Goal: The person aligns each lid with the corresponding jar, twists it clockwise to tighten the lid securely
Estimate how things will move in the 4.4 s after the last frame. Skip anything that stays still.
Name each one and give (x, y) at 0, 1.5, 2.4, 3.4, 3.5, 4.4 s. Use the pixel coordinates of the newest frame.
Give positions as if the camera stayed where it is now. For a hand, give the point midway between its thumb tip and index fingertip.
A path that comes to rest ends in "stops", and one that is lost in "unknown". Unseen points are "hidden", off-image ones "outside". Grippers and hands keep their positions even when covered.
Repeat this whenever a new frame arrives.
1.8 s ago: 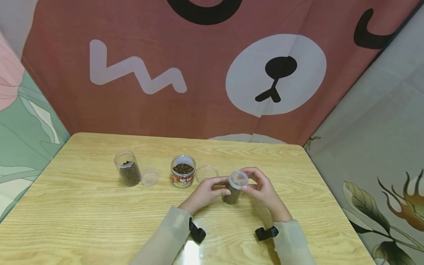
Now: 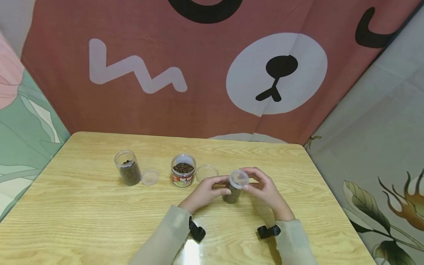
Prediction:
slim clear lidded jar of dark contents: (235, 187) (235, 186) (236, 181) (237, 175) (237, 175) (238, 172)
left hand: (234, 185) (234, 184) (235, 180) (234, 175) stops
right hand: (245, 179) (243, 185) (242, 180) (244, 176) (244, 175) (244, 170)

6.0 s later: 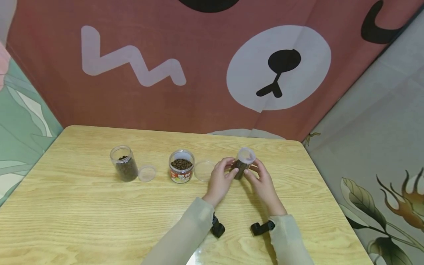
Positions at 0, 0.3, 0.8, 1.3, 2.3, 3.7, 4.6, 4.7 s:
left hand: (238, 163) (239, 163) (238, 164) (233, 165) (204, 146) (174, 146) (178, 155) (178, 156)
right hand: (249, 163) (249, 163) (250, 163) (257, 161) (262, 159) (218, 161) (208, 165) (208, 166)

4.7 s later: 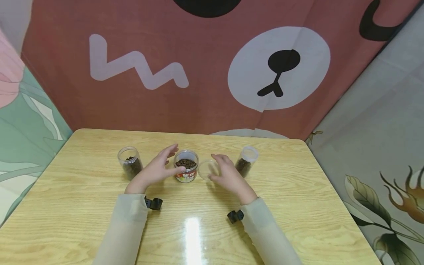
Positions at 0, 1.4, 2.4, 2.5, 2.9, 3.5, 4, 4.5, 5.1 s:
wide clear plastic lid: (209, 170) (208, 170) (209, 168) (210, 167) (210, 165) (210, 164) (210, 163) (211, 162) (213, 161)
left hand: (183, 156) (186, 162) stops
right hand: (212, 165) (210, 169) (213, 166) (213, 165) (213, 163) (213, 161) (212, 160) (212, 157) (214, 154)

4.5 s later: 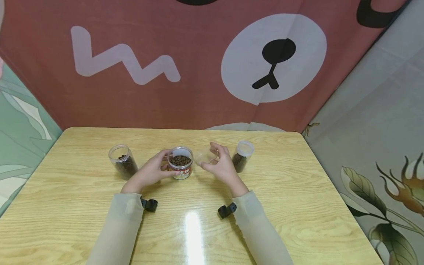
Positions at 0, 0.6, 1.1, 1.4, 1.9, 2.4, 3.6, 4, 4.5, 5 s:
wide clear plastic lid: (205, 158) (208, 158) (210, 156) (210, 155) (207, 154) (204, 156) (195, 158) (193, 159) stops
right hand: (207, 153) (208, 150) (207, 153) (207, 154) (203, 153) (202, 154) (194, 156) (193, 158) stops

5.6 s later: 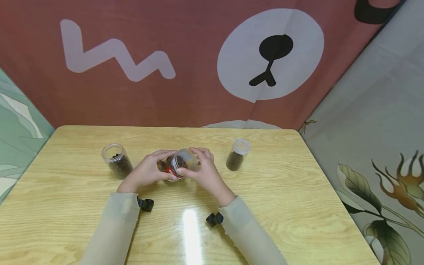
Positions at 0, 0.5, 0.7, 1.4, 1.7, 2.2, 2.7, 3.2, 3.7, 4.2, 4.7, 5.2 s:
short wide jar with red label: (175, 166) (176, 166) (176, 166) (175, 166) (176, 166) (176, 166) (177, 166) (177, 167) (181, 172) stops
wide clear plastic lid: (187, 160) (187, 162) (187, 162) (185, 163) (186, 163) (184, 164) stops
left hand: (179, 165) (180, 165) (181, 165) (178, 165) (179, 165) (179, 166) (178, 167) (177, 168) (181, 173) stops

